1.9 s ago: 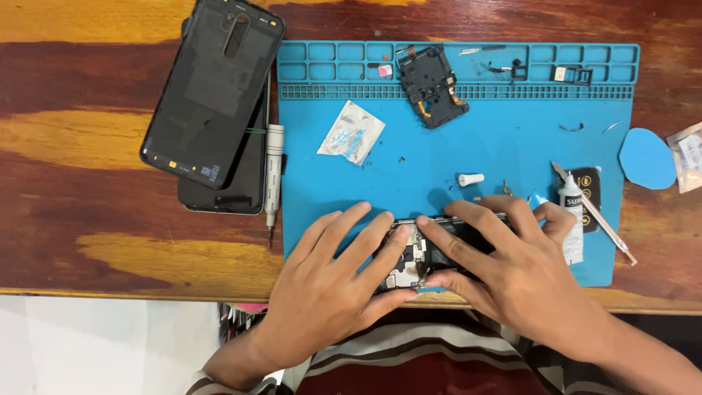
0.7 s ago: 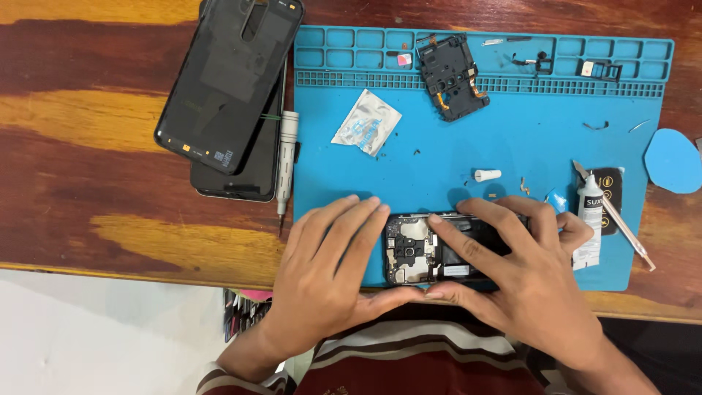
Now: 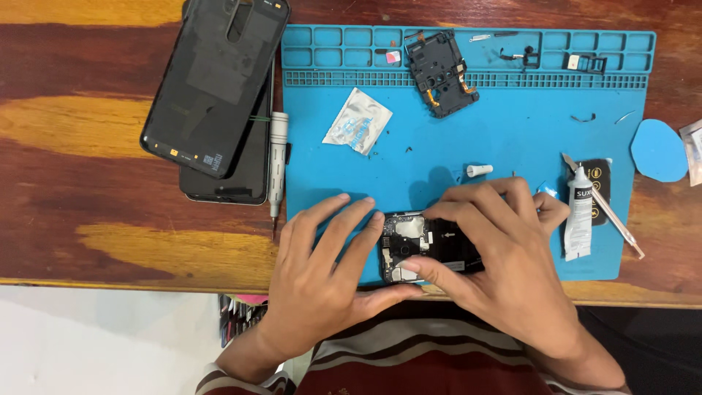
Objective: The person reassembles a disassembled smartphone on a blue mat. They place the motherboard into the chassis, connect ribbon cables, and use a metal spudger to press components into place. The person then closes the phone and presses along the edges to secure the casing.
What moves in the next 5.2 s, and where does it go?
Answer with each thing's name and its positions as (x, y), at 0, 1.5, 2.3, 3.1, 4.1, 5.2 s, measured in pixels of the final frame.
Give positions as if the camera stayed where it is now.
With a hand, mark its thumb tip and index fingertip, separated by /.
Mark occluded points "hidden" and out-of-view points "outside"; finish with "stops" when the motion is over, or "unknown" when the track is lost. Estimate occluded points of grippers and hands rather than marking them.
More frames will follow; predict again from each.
left hand: (416, 287)/(374, 220) (410, 295)/(389, 225) (414, 310)/(382, 220) (409, 303)/(400, 246) (411, 297)/(398, 245) (406, 301)/(400, 249)
right hand: (404, 266)/(432, 216) (421, 296)/(425, 222) (414, 299)/(418, 220) (430, 303)/(434, 241) (441, 290)/(450, 270) (450, 292)/(449, 275)

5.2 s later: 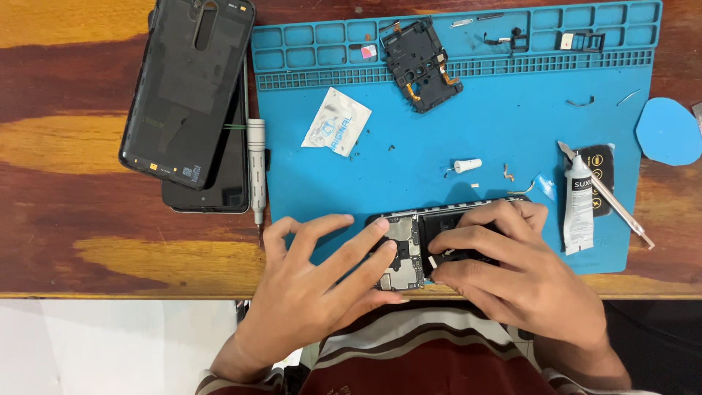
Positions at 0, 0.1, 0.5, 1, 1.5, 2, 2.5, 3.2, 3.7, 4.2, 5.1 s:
left hand: (398, 300)/(389, 248) (399, 299)/(388, 247) (399, 290)/(388, 243) (400, 291)/(389, 240) (404, 299)/(388, 243) (406, 298)/(395, 255) (398, 293)/(388, 255) (400, 297)/(388, 259) (401, 297)/(387, 259) (404, 297)/(387, 262) (402, 289)/(378, 265)
right hand: (444, 290)/(441, 273) (445, 291)/(442, 274) (442, 287)/(446, 276) (444, 288)/(446, 276) (439, 291)/(443, 276) (442, 277)/(440, 254) (431, 239)/(418, 213) (418, 227)/(416, 208) (416, 242)/(425, 221) (435, 219)/(419, 192) (432, 289)/(431, 239)

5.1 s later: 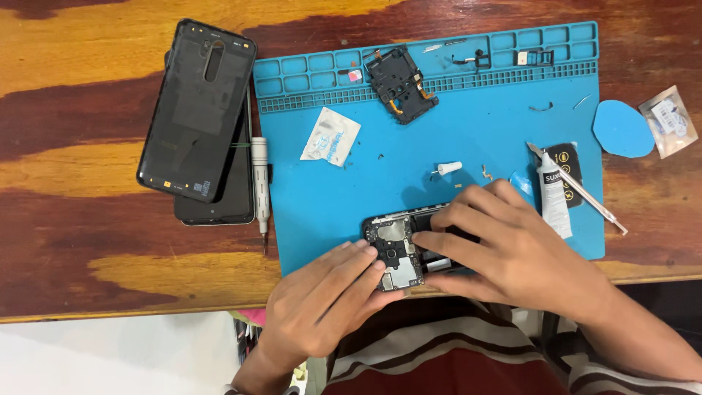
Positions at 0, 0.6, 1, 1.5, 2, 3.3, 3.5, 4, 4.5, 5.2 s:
left hand: (397, 287)/(374, 264) (396, 286)/(373, 266) (396, 286)/(373, 266) (395, 293)/(375, 273) (394, 291)/(375, 276) (388, 291)/(378, 273) (385, 291)/(373, 274) (391, 303)/(355, 247) (403, 305)/(363, 216) (406, 308)/(369, 210)
right hand: (426, 286)/(421, 238) (434, 290)/(427, 255) (417, 303)/(424, 245) (422, 295)/(424, 243) (414, 236)/(412, 216) (419, 301)/(401, 216) (416, 304)/(398, 220) (433, 279)/(418, 216) (428, 286)/(416, 230) (422, 289)/(409, 231)

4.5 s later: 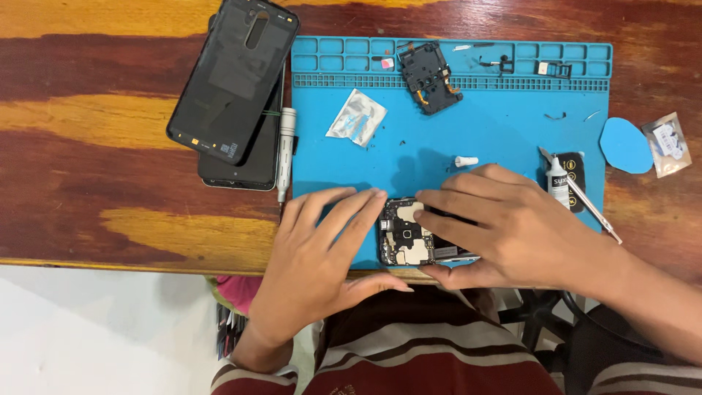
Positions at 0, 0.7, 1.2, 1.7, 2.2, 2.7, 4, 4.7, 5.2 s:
left hand: (406, 287)/(379, 196) (409, 290)/(385, 191) (415, 282)/(410, 195) (409, 272)/(413, 198) (410, 273)/(413, 208) (409, 272)/(415, 203) (398, 280)/(379, 228) (397, 277)/(380, 251) (396, 277)/(383, 256)
right hand: (432, 271)/(426, 216) (426, 274)/(419, 217) (418, 270)/(424, 212) (437, 269)/(436, 210) (441, 251)/(445, 219) (437, 276)/(431, 213) (420, 278)/(419, 194) (425, 282)/(414, 252) (437, 275)/(417, 260)

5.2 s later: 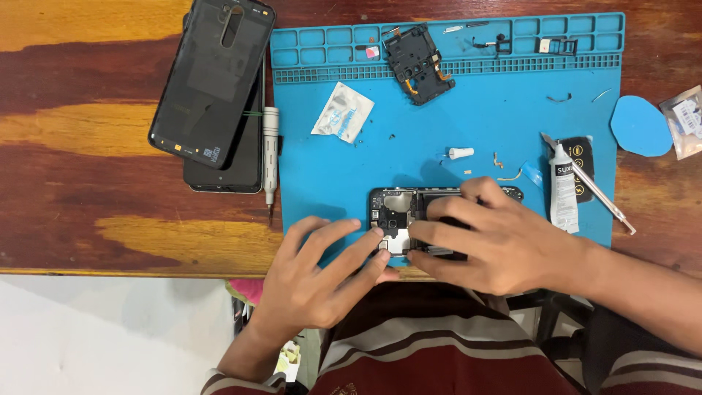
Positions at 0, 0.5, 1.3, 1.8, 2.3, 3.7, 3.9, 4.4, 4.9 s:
left hand: (391, 275)/(377, 253) (396, 278)/(382, 250) (397, 288)/(379, 255) (395, 284)/(378, 256) (403, 278)/(389, 255) (416, 275)/(403, 244) (416, 275)/(402, 244) (421, 278)/(410, 238) (421, 274)/(412, 238)
right hand: (435, 270)/(413, 256) (418, 274)/(415, 250) (420, 270)/(415, 236) (444, 273)/(425, 258) (461, 283)/(443, 257) (438, 258)/(431, 240) (434, 265)/(426, 240) (449, 270)/(436, 239) (442, 230)/(424, 203)

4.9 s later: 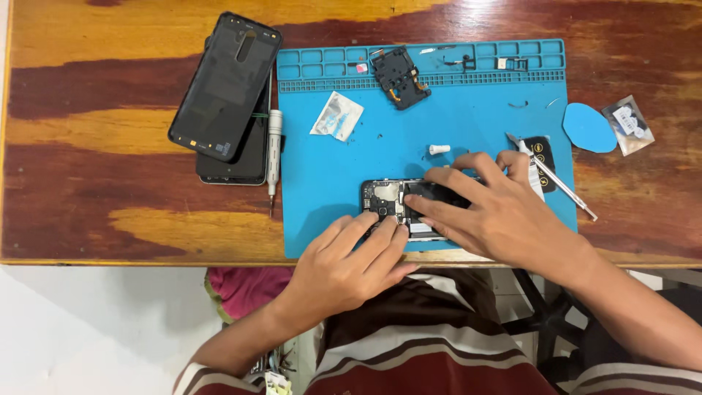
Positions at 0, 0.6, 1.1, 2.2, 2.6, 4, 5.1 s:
right hand: (427, 225)/(409, 199) (436, 223)/(408, 198) (433, 219)/(411, 200) (445, 213)/(414, 198) (438, 240)/(414, 226) (433, 246)/(424, 217) (410, 194)/(399, 180)

